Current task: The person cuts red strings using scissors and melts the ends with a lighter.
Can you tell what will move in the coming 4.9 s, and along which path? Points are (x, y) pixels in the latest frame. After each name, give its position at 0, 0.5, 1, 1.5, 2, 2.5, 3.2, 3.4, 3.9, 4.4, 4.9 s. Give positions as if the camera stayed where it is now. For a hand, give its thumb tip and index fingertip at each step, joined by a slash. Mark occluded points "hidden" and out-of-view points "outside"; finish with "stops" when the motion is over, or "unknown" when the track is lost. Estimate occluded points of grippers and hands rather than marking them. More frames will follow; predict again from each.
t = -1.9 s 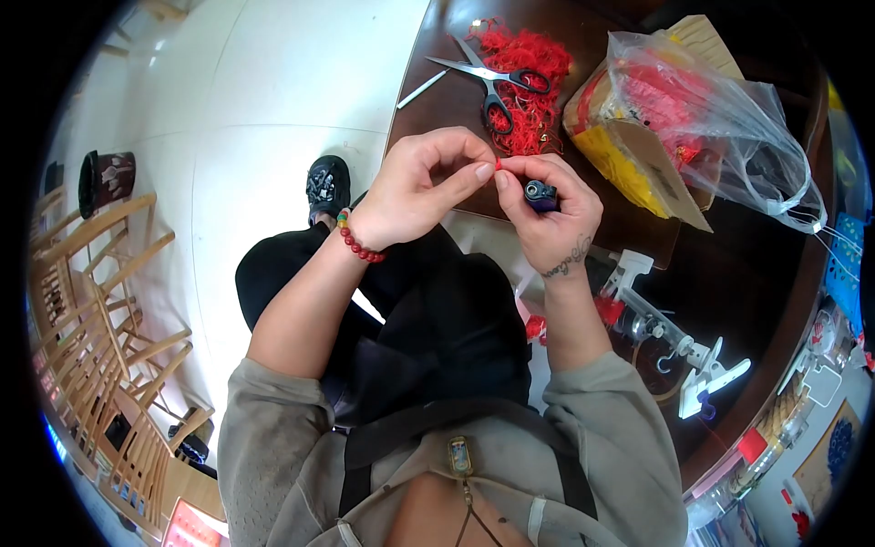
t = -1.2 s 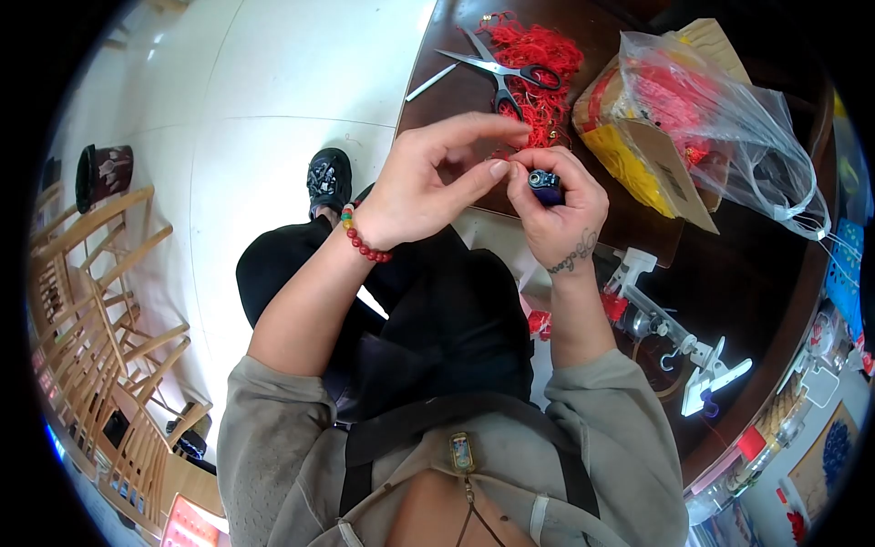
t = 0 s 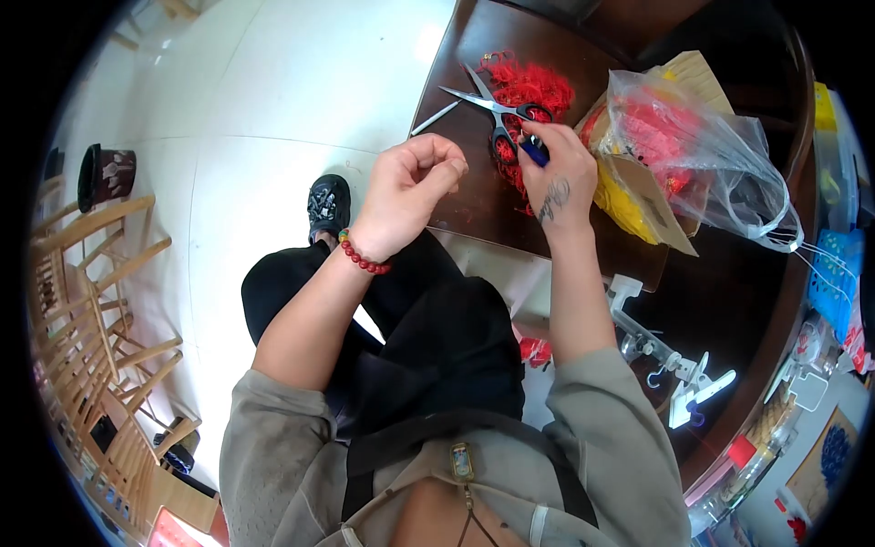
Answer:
black-handled scissors: (496, 108) (492, 111) (529, 110) (502, 172) (493, 173) (491, 180) (514, 154) (509, 154) (479, 177) (485, 204) (485, 204)
dark blue lighter: (535, 150) (517, 133) (564, 149) (541, 204) (534, 206) (524, 209) (536, 197) (533, 200) (516, 205) (534, 200) (523, 185)
short red string: (461, 170) (458, 156) (455, 142) hidden hidden hidden (464, 154) (458, 159) (461, 156) (471, 157) (478, 175)
left hand: (461, 163)/(465, 169) (441, 140)/(451, 144) (450, 136)/(458, 141) (464, 153)/(469, 149) (459, 159)/(466, 151) (455, 165)/(459, 158) (456, 149)/(467, 151) (452, 149)/(465, 150) (453, 147)/(462, 152) (462, 156)/(468, 155) (468, 168)/(471, 171)
right hand: (521, 144)/(532, 127) (511, 145)/(527, 122) (528, 144)/(548, 132) (494, 219)/(528, 185) (490, 218)/(524, 191) (481, 221)/(520, 203) (491, 192)/(514, 177) (493, 193)/(516, 176) (495, 197)/(510, 181) (506, 189)/(516, 167) (488, 181)/(488, 176)

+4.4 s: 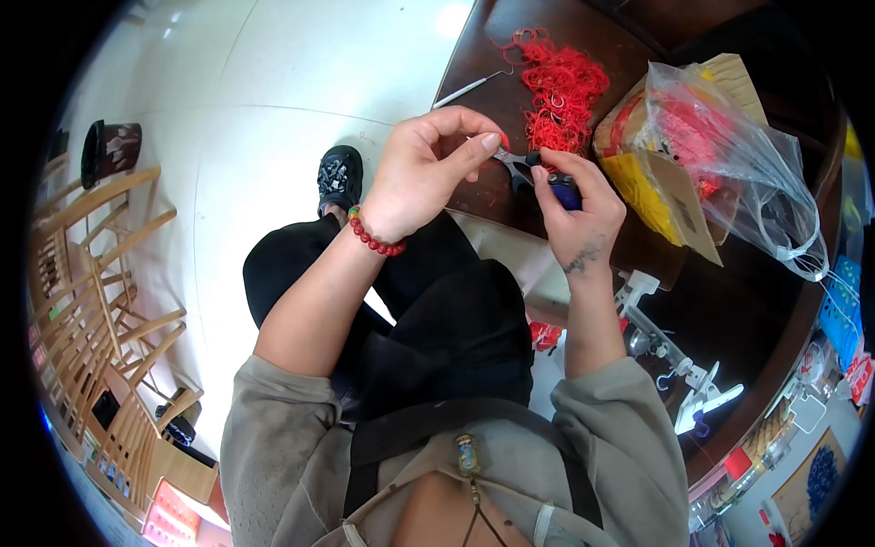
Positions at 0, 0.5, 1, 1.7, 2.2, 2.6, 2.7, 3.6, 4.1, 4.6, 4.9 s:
dark blue lighter: (565, 191) (556, 176) (562, 176) (549, 184) (534, 181) (542, 179) (544, 180) (538, 182) (552, 185) (572, 178) (574, 175)
short red string: (503, 141) (509, 161) (517, 164) (513, 160) (501, 163) (500, 168) (501, 170) (499, 177) (500, 182) (520, 178) (508, 168)
left hand: (495, 139)/(500, 138) (499, 152)/(502, 156) (508, 158)/(511, 156) (502, 167)/(502, 157) (489, 163)/(490, 160) (486, 162)/(489, 157) (488, 161)/(491, 158) (487, 173)/(489, 167) (488, 164)/(495, 159) (502, 172)/(508, 173) (476, 120)/(508, 156)
right hand: (536, 176)/(548, 154) (519, 167)/(519, 161) (525, 167)/(520, 162) (520, 169)/(527, 160) (514, 171)/(518, 154) (515, 173)/(517, 162) (516, 173)/(520, 165) (514, 182)/(518, 166) (518, 180)/(520, 171) (538, 171)/(530, 169) (541, 169)/(531, 165)

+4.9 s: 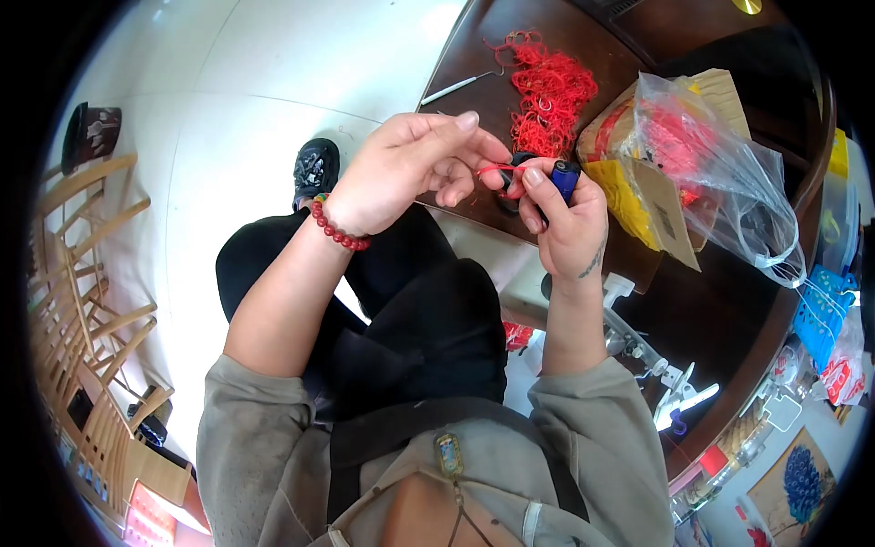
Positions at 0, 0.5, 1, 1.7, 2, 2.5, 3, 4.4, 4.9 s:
black-handled scissors: (507, 185) (507, 185) (507, 185) (507, 185) (507, 185) (507, 185) (507, 185) (507, 185) (509, 163)
dark blue lighter: (563, 179) (547, 181) (535, 187) (548, 183) (537, 178) (541, 182) (526, 196) (522, 220) (517, 200)
short red string: (498, 168) (493, 176) (498, 180) (485, 161) (489, 164) (476, 170) (467, 172) (496, 159) (494, 153)
left hand: (473, 118)/(501, 156) (484, 158)/(503, 156) (493, 164)/(502, 161) (472, 139)/(485, 141) (461, 137)/(478, 139) (443, 124)/(446, 147) (441, 117)/(439, 158) (484, 159)/(492, 166) (482, 149)/(490, 166)
right hand: (531, 172)/(520, 166) (513, 175)/(506, 170) (501, 179)/(495, 174) (512, 170)/(515, 157) (500, 169)/(497, 152) (501, 174)/(495, 150) (485, 180)/(489, 166) (510, 211)/(526, 189) (514, 200)/(529, 168)

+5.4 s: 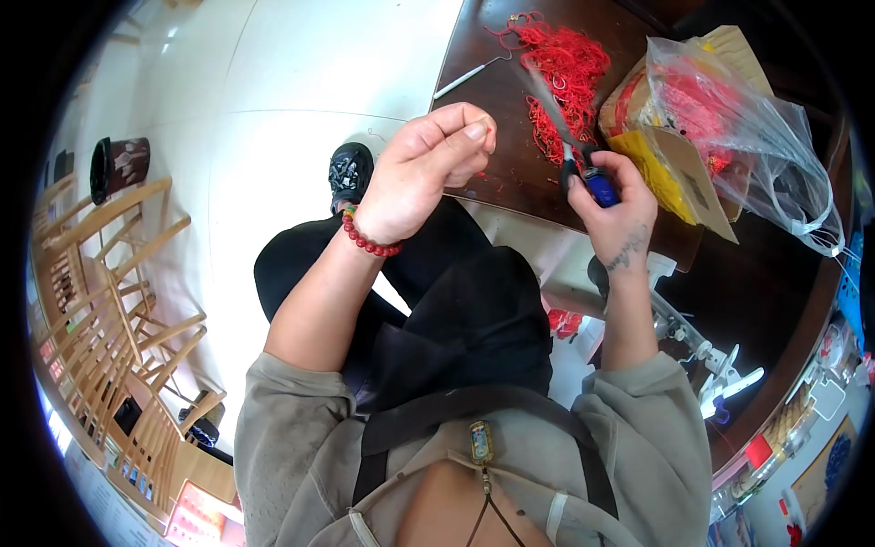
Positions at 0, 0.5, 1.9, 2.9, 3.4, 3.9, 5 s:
black-handled scissors: (565, 135) (530, 169) (557, 173) (541, 178) (622, 172) (589, 158) (592, 152)
dark blue lighter: (600, 187) (563, 202) (564, 195) (560, 194) (577, 175) (554, 179) (551, 178)
short red string: (487, 130) (487, 168) (497, 169) (495, 169) (494, 168) (477, 157) (467, 194)
left hand: (480, 127)/(490, 147) (482, 126)/(495, 137) (489, 130)/(508, 138) (487, 137)/(498, 138) (458, 117)/(467, 136) (439, 109)/(448, 127) (408, 144)/(414, 174)
right hand: (570, 181)/(593, 159) (528, 202)/(561, 176) (513, 201)/(553, 179) (517, 196)/(557, 188) (539, 178)/(555, 168) (496, 172)/(518, 161) (492, 183)/(507, 173)

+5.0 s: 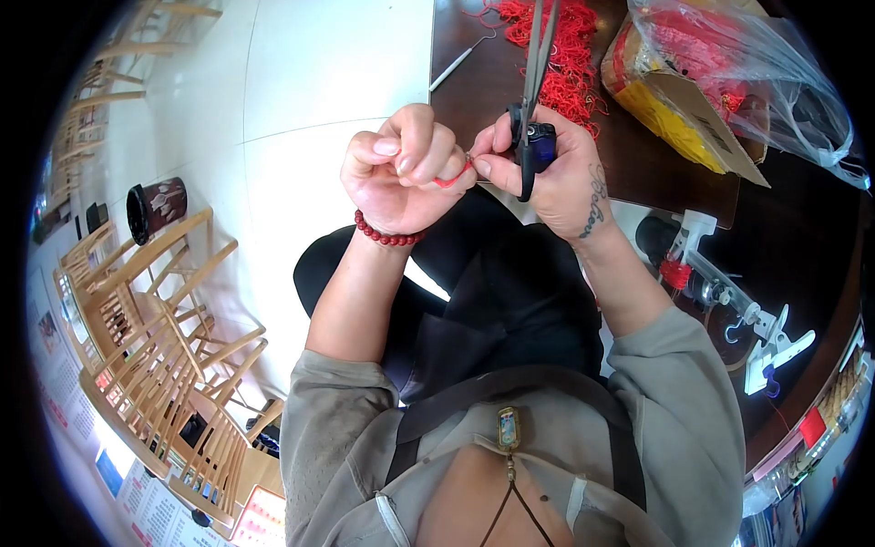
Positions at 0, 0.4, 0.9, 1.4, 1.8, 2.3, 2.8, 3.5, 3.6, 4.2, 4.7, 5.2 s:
black-handled scissors: (528, 104) (572, 89) (563, 77) (525, 144) (527, 145) (530, 141) (527, 142) stops
dark blue lighter: (541, 145) (584, 129) (576, 120) (562, 173) (567, 169) (567, 162) (566, 164) (568, 163) (566, 161) (559, 160) (568, 161) (566, 165)
short red string: (454, 176) (492, 132) (489, 129) (477, 121) (477, 125) hidden hidden hidden hidden hidden hidden hidden
left hand: (381, 142)/(397, 169) (493, 141)/(497, 113) (484, 130)/(489, 133) (473, 127)/(485, 123) (472, 132)/(478, 122) (475, 134)/(479, 125) (472, 137)/(475, 122) (475, 140)/(474, 130) (472, 137)/(472, 127) (470, 142)/(470, 124) (479, 143)/(482, 129) (471, 146)/(475, 133)
right hand: (481, 162)/(496, 149) (517, 133)/(533, 127) (511, 124)/(533, 123) (515, 199)/(549, 159) (529, 181)/(558, 153) (527, 180)/(558, 149) (523, 173)/(555, 150) (530, 179)/(561, 160) (536, 166)/(560, 148) (535, 171)/(551, 151) (537, 177)/(561, 153) (526, 189)/(564, 157)

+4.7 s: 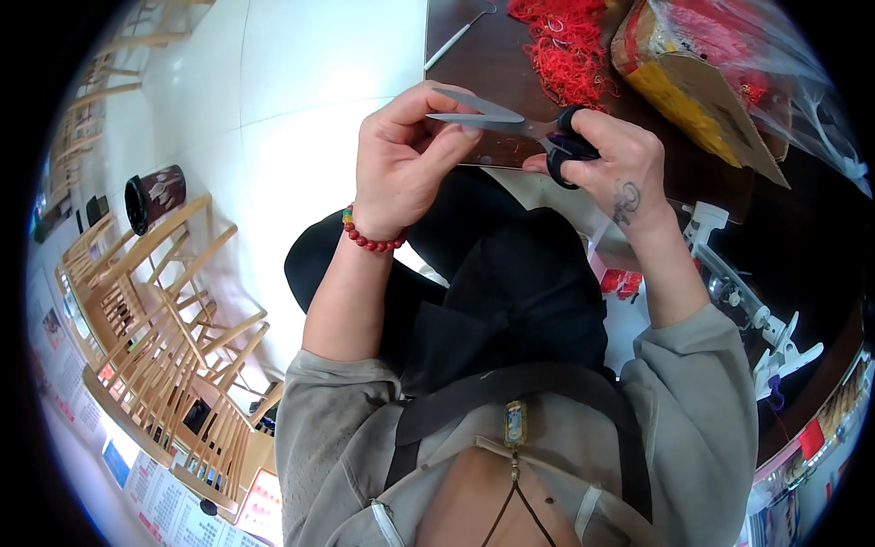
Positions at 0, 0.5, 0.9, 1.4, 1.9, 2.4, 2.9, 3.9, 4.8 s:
black-handled scissors: (535, 130) (532, 132) (530, 132) (533, 127) (535, 130) (537, 128) (536, 133) (560, 107) (622, 155)
dark blue lighter: (574, 146) (572, 153) (569, 154) (573, 151) (577, 156) (579, 154) (579, 162) (608, 141) (719, 187)
short red string: hidden hidden hidden hidden hidden hidden hidden (448, 72) (584, 202)
left hand: (474, 127)/(478, 111) (465, 129)/(469, 115) (463, 129)/(472, 116) (473, 126)/(472, 116) (483, 125)/(479, 120) (486, 122)/(482, 117) (484, 124)/(485, 117) (427, 88)/(459, 66) (554, 173)/(586, 148)
right hand: (540, 164)/(567, 137) (527, 177)/(570, 142) (527, 173)/(568, 142) (530, 167)/(566, 137) (534, 168)/(572, 143) (536, 169)/(574, 147) (532, 181)/(574, 149) (603, 139)/(612, 117) (611, 212)/(617, 181)

